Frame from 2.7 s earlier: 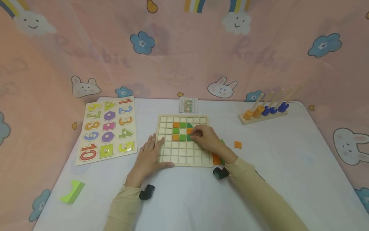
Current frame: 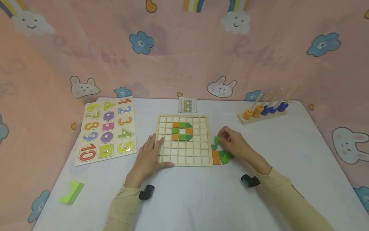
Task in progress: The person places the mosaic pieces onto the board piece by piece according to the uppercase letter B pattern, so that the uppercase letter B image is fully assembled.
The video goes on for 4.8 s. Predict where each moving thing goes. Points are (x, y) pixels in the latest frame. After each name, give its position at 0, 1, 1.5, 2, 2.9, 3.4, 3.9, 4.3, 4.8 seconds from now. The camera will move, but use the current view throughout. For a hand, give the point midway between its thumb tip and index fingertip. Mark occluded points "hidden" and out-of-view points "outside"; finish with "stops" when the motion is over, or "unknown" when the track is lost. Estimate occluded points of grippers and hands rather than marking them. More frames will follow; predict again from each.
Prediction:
green square tile: (217, 140) (182, 139) (175, 143) stops
green square tile: (224, 160) (224, 160) (224, 160) (224, 160) (224, 160) (224, 160) (223, 153) (222, 143) (221, 141)
right hand: (223, 138) (188, 139) (181, 141) (181, 144) (204, 145) (219, 152) (224, 151) (225, 145) (225, 141)

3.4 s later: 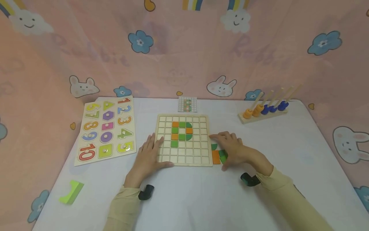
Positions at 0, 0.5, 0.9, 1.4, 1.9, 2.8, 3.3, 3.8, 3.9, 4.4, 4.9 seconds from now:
green square tile: (223, 159) (222, 152) (222, 142) (221, 140) (202, 143) (193, 143) (200, 140) (195, 147) (192, 149) (189, 151) (189, 152)
right hand: (219, 152) (224, 151) (225, 144) (225, 141) (206, 141) (197, 140) (203, 138) (199, 147) (198, 148) (194, 151) (217, 144)

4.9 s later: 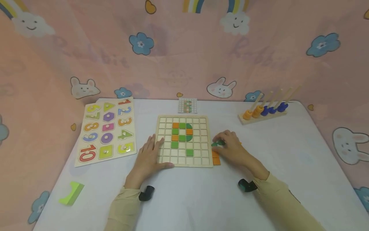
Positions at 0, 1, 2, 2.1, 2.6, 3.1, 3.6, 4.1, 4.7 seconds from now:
orange square tile: (234, 143) (227, 139) (184, 145) stops
dark green quarter-circle tile: (221, 143) (221, 143) (221, 143) (221, 143) (221, 143) (223, 143) (224, 142) (224, 144) (209, 139)
right hand: (217, 145) (231, 140) (189, 146) (188, 145) (190, 143) (208, 142) (224, 142) (225, 144) (213, 137)

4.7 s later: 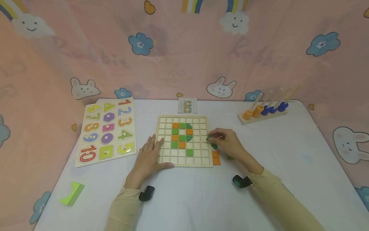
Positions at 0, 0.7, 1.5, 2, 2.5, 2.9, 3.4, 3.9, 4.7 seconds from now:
dark green quarter-circle tile: (209, 139) (189, 144) stops
dark green quarter-circle tile: (214, 146) (214, 146) (214, 146) (214, 146) (214, 146) (214, 146) (215, 147) (195, 157) (189, 160)
right hand: (213, 137) (194, 144) (194, 146) (199, 145) (217, 146) (219, 146) (218, 145) (201, 156) (195, 157)

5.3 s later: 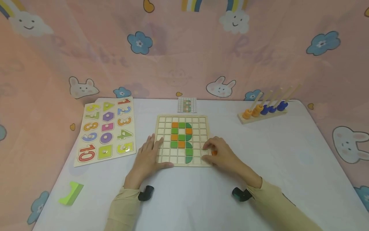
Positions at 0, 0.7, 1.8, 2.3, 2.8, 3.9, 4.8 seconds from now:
orange square tile: (216, 161) (216, 161) (215, 157) (213, 157) (203, 148) (174, 151) (174, 152)
right hand: (208, 153) (227, 156) (222, 157) (219, 156) (206, 149) (181, 150) (220, 152)

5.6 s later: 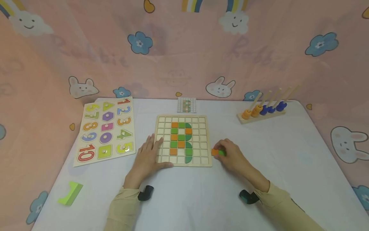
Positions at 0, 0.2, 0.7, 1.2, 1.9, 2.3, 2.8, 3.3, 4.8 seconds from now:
green square tile: (222, 153) (222, 153) (222, 147) (185, 154) (173, 159) stops
orange square tile: (214, 152) (214, 152) (214, 152) (214, 152) (214, 152) (214, 152) (214, 153) (212, 148) (181, 159)
right hand: (219, 152) (220, 152) (223, 148) (190, 153) (180, 158) (194, 154) (217, 149) (218, 148) (187, 161)

